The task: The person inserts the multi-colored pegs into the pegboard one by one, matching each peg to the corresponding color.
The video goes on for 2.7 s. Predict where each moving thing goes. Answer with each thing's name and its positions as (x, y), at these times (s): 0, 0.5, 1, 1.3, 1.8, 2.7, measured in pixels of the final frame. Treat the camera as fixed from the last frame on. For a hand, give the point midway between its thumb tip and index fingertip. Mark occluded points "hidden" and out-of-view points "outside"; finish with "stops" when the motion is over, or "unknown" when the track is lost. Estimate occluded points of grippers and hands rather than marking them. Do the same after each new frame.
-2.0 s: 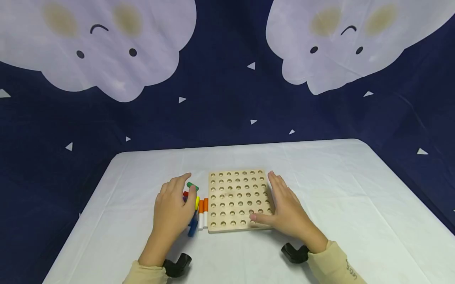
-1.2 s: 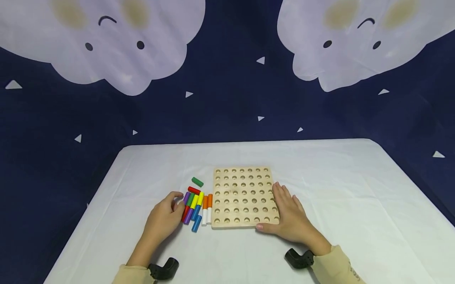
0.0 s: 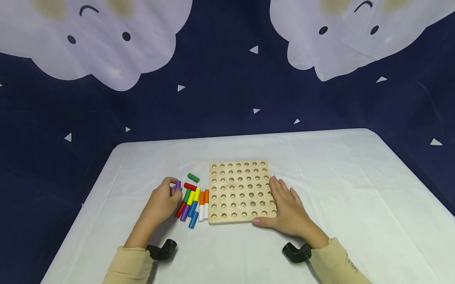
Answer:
purple peg: (178, 185) (198, 170) (213, 162) (218, 160) (222, 160) (222, 163)
left hand: (179, 186) (200, 172) (215, 163) (221, 162) stops

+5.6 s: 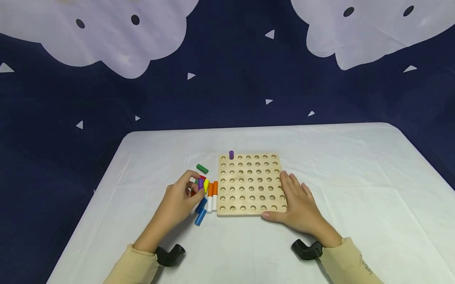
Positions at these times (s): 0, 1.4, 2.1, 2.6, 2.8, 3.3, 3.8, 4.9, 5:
purple peg: (200, 184) (222, 150) (224, 153) stops
green peg: (196, 186) (196, 186) (196, 186) (196, 186) (196, 186) (196, 186) (197, 184) (203, 173) (207, 170)
left hand: (203, 186) (224, 152) (226, 153) (222, 155) (211, 155) (196, 179) (197, 186) (205, 177) (209, 173)

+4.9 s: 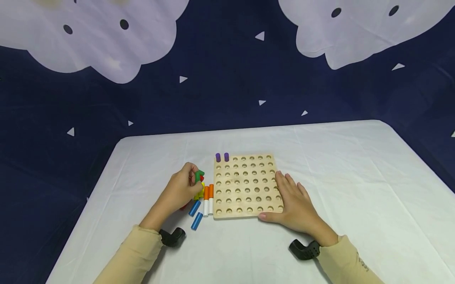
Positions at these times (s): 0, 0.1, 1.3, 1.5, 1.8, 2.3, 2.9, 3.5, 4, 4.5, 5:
green peg: (198, 176) (201, 172) (227, 161) stops
green peg: (198, 171) (198, 171) (198, 171) (198, 171) (198, 171) (198, 171) (200, 172) (201, 172) (205, 166) (215, 161) (217, 164)
left hand: (199, 180) (203, 176) (230, 163) (230, 164) (229, 165) (205, 168) (201, 171) (201, 175) (206, 168) (216, 164) (219, 165)

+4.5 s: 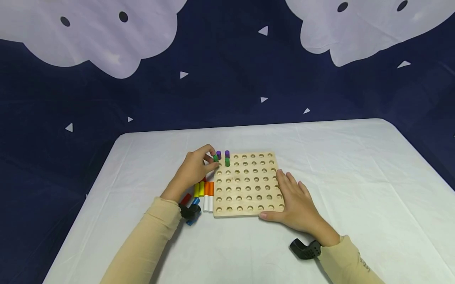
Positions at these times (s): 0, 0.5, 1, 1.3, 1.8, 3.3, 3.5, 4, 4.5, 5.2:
red peg: (200, 179) (200, 179) (200, 179) (200, 179) (198, 180) (214, 168) (219, 166) (226, 167) stops
left hand: (217, 162) (220, 163) (209, 165) (200, 174) (198, 180) (217, 170) (223, 168) (230, 170) (227, 170) (189, 194)

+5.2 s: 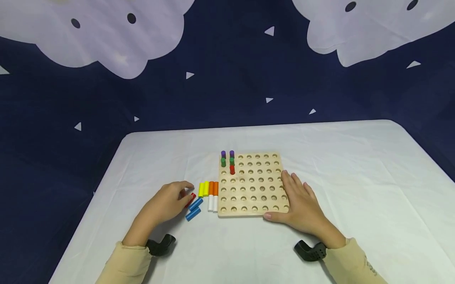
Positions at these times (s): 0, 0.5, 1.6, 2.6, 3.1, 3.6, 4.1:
red peg: (191, 199) (190, 198) (193, 185) (220, 168) (222, 169) stops
left hand: (194, 194) (191, 200) (196, 188) (222, 171) (224, 171) (207, 179) (204, 188)

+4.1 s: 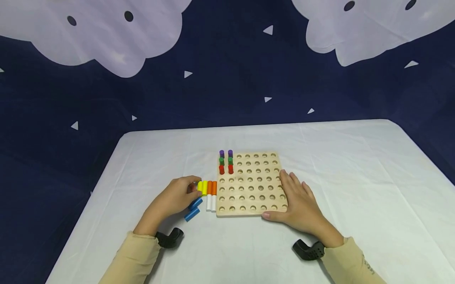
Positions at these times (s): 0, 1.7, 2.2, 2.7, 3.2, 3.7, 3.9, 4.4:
yellow peg: (200, 186) (222, 173) (230, 173) (231, 177) stops
left hand: (202, 188) (224, 176) (232, 175) (232, 179) (203, 180) (205, 186) stops

